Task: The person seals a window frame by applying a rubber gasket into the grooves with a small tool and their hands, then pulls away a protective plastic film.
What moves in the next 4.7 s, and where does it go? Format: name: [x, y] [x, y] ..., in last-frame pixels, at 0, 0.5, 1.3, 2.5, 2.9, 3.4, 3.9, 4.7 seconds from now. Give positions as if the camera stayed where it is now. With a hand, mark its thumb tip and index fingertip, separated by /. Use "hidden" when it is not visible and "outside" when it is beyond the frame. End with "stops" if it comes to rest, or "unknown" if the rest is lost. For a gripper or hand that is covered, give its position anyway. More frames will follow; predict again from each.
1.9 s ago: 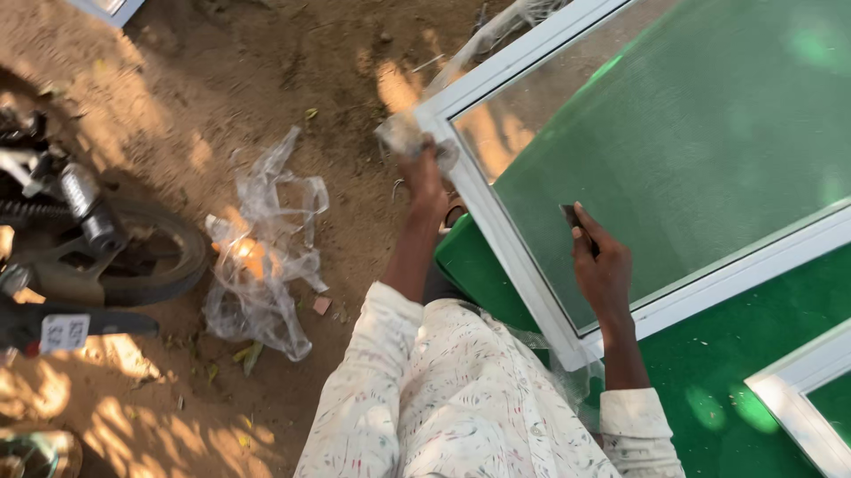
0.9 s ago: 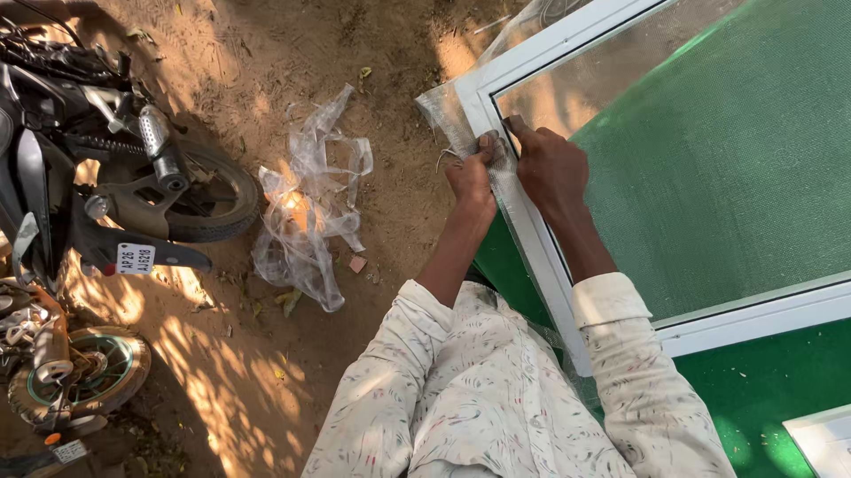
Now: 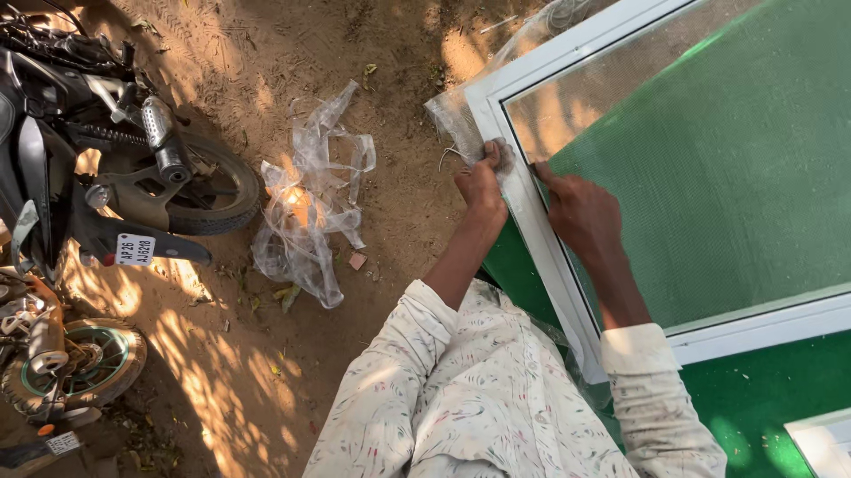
small dark utility knife: [540, 181] [541, 141] [532, 165] [552, 197] [536, 179] [560, 243] [591, 241] [603, 328]
long translucent mesh strip: [461, 127] [460, 118] [454, 124] [459, 142] [464, 148] [465, 153] [476, 171] [476, 166]
left hand: [494, 143]/[495, 142] [497, 137]/[496, 138] [486, 141]/[488, 140] [505, 180]/[510, 180] [513, 176]/[510, 186] [501, 179]/[501, 176] [534, 213]/[526, 210] [517, 206]/[517, 206]
right hand: [554, 188]/[538, 164] [551, 150]/[538, 128] [547, 171]/[529, 149] [555, 206]/[550, 181] [549, 189]/[533, 166] [577, 258]/[558, 223] [597, 250]/[586, 225] [626, 345]/[599, 306]

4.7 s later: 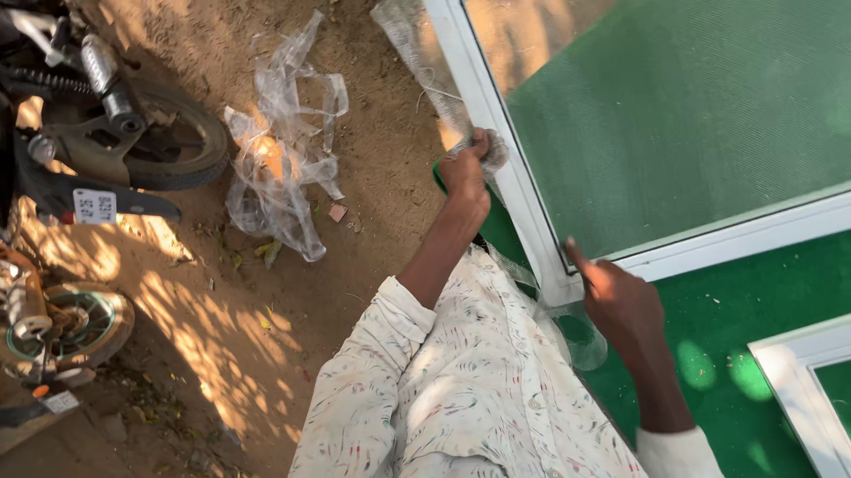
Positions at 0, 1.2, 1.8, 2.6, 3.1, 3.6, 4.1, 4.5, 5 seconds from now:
small dark utility knife: [570, 258] [516, 137] [532, 164] [527, 165] [529, 170] [539, 186] [549, 222] [563, 264] [548, 281]
long translucent mesh strip: [439, 86] [436, 91] [436, 96] [435, 99] [433, 95] [444, 117] [448, 127] [446, 124] [503, 155]
left hand: [485, 132]/[485, 132] [480, 136]/[482, 139] [506, 161]/[503, 161] [499, 159]/[500, 157] [496, 159]/[493, 154] [502, 182]/[504, 180] [500, 187]/[503, 183] [496, 185]/[500, 182] [551, 250]/[533, 228]
right hand: [593, 274]/[567, 235] [527, 160]/[522, 121] [549, 174]/[531, 146] [537, 183]/[532, 151] [543, 188]/[539, 155] [557, 197]/[539, 171] [567, 237]/[550, 202] [583, 281]/[562, 249] [562, 292]/[546, 266]

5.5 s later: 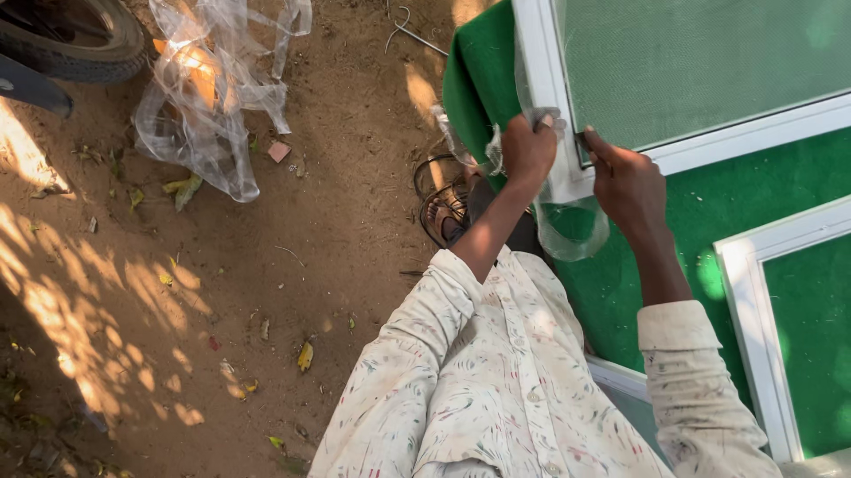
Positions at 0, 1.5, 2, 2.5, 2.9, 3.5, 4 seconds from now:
small dark utility knife: [585, 147] [594, 171] [600, 185] [619, 165] [605, 169] [601, 176] [599, 183]
long translucent mesh strip: [539, 73] [517, 95] [517, 97] [537, 110] [550, 104] [542, 105] [540, 108]
left hand: [552, 118]/[544, 124] [549, 131]/[539, 129] [555, 141]/[548, 143] [582, 165]/[559, 163] [592, 166]/[572, 159] [581, 177]/[564, 164] [576, 182]/[564, 175]
right hand: [596, 158]/[586, 132] [608, 188]/[597, 154] [615, 207]/[600, 174] [626, 177]/[624, 152] [617, 181]/[613, 152] [612, 197]/[609, 166] [614, 197]/[602, 175]

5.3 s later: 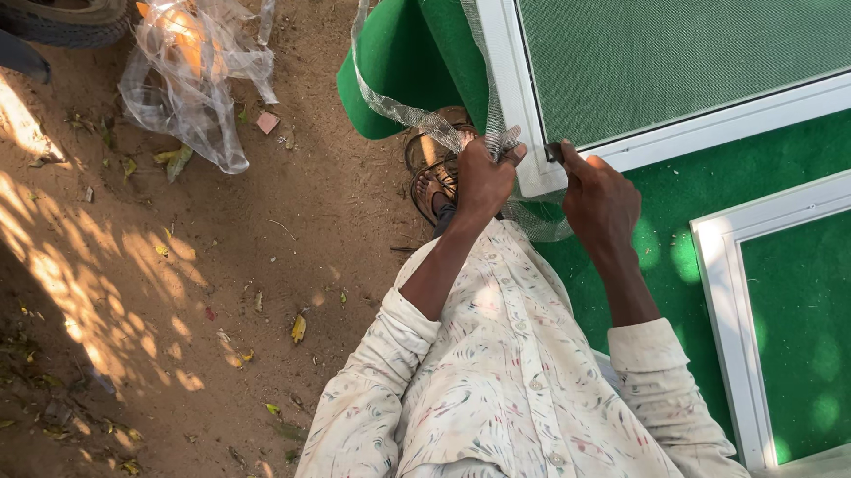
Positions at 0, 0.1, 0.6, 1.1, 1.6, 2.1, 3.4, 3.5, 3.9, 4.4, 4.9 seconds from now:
small dark utility knife: [555, 154] [556, 154] [567, 177] [571, 154] [579, 157] [575, 161] [555, 164] stops
left hand: [524, 148]/[516, 145] [525, 147]/[517, 144] [516, 143]/[510, 150] [519, 137]/[524, 152] [537, 170]/[529, 160] [524, 162]/[532, 164] [540, 164]/[529, 172] [540, 163]/[531, 170] [540, 163]/[529, 172] [538, 162]/[531, 158] [536, 162]/[520, 162]
right hand: [572, 171]/[564, 146] [573, 168]/[564, 145] [588, 186]/[563, 167] [574, 166]/[575, 136] [583, 166]/[585, 160] [575, 173]/[578, 168] [558, 180]/[564, 157] [556, 183]/[563, 158] [556, 187]/[562, 160] [555, 190]/[561, 157] [562, 188]/[561, 155]

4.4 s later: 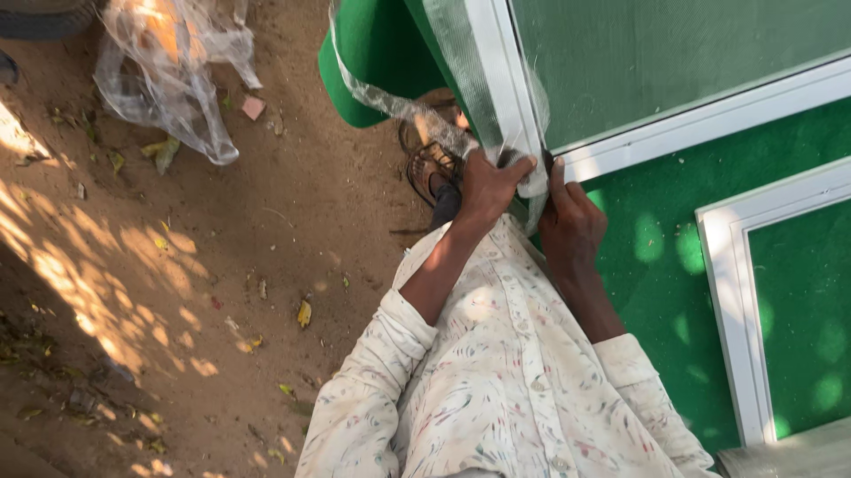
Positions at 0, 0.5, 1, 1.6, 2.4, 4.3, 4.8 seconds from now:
small dark utility knife: [549, 166] [551, 163] [549, 170] [551, 165] [542, 150] [587, 145] [595, 148]
long translucent mesh strip: [469, 85] [469, 80] [465, 74] [458, 70] [458, 76] hidden hidden
left hand: [533, 158]/[526, 152] [531, 157]/[514, 155] [529, 161]/[515, 154] [523, 158]/[513, 147] [512, 160]/[514, 155] unknown
right hand: [552, 189]/[558, 154] [559, 186]/[558, 152] [553, 196]/[555, 162] [554, 180]/[559, 155] [547, 169]/[551, 139] [577, 155]/[587, 128] [585, 154]/[600, 131]

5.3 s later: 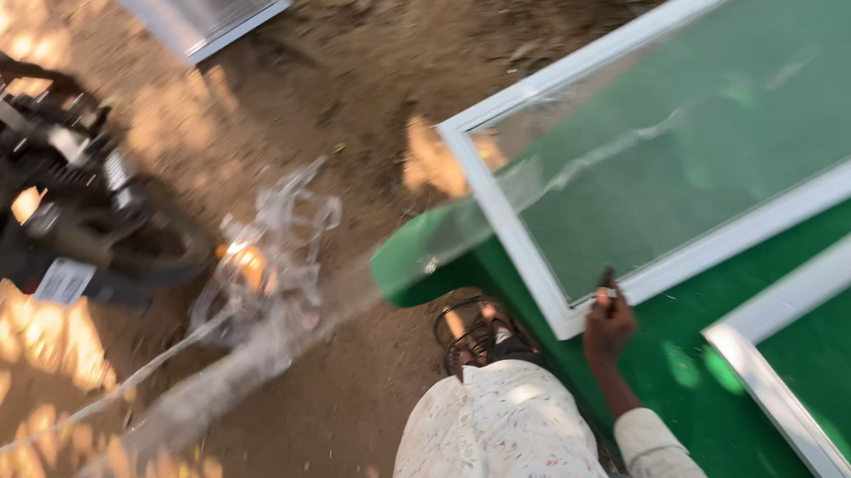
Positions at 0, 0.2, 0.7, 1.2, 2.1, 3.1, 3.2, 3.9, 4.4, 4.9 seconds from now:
small dark utility knife: [609, 289] [599, 277] [460, 263] [223, 198] [403, 180] [512, 161] [510, 161] [506, 165] [510, 165] [514, 180]
long translucent mesh strip: [326, 308] [342, 386] [334, 391] [191, 301] hidden hidden hidden hidden hidden hidden
left hand: [10, 86]/outside outside [80, 227]/[77, 235] outside [318, 155]/[322, 156] [471, 161]/[491, 155] [471, 161]/[491, 155] [474, 161]/[487, 157] [470, 156]/[486, 153] [507, 143]/[504, 141]
right hand: [602, 289]/[610, 278] [592, 279]/[598, 266] [461, 262]/[458, 260] [217, 197]/[221, 198] [399, 179]/[396, 185] [507, 169]/[522, 158] [507, 169]/[520, 157] [506, 175]/[519, 158] [507, 172]/[520, 159] [510, 179]/[527, 177]

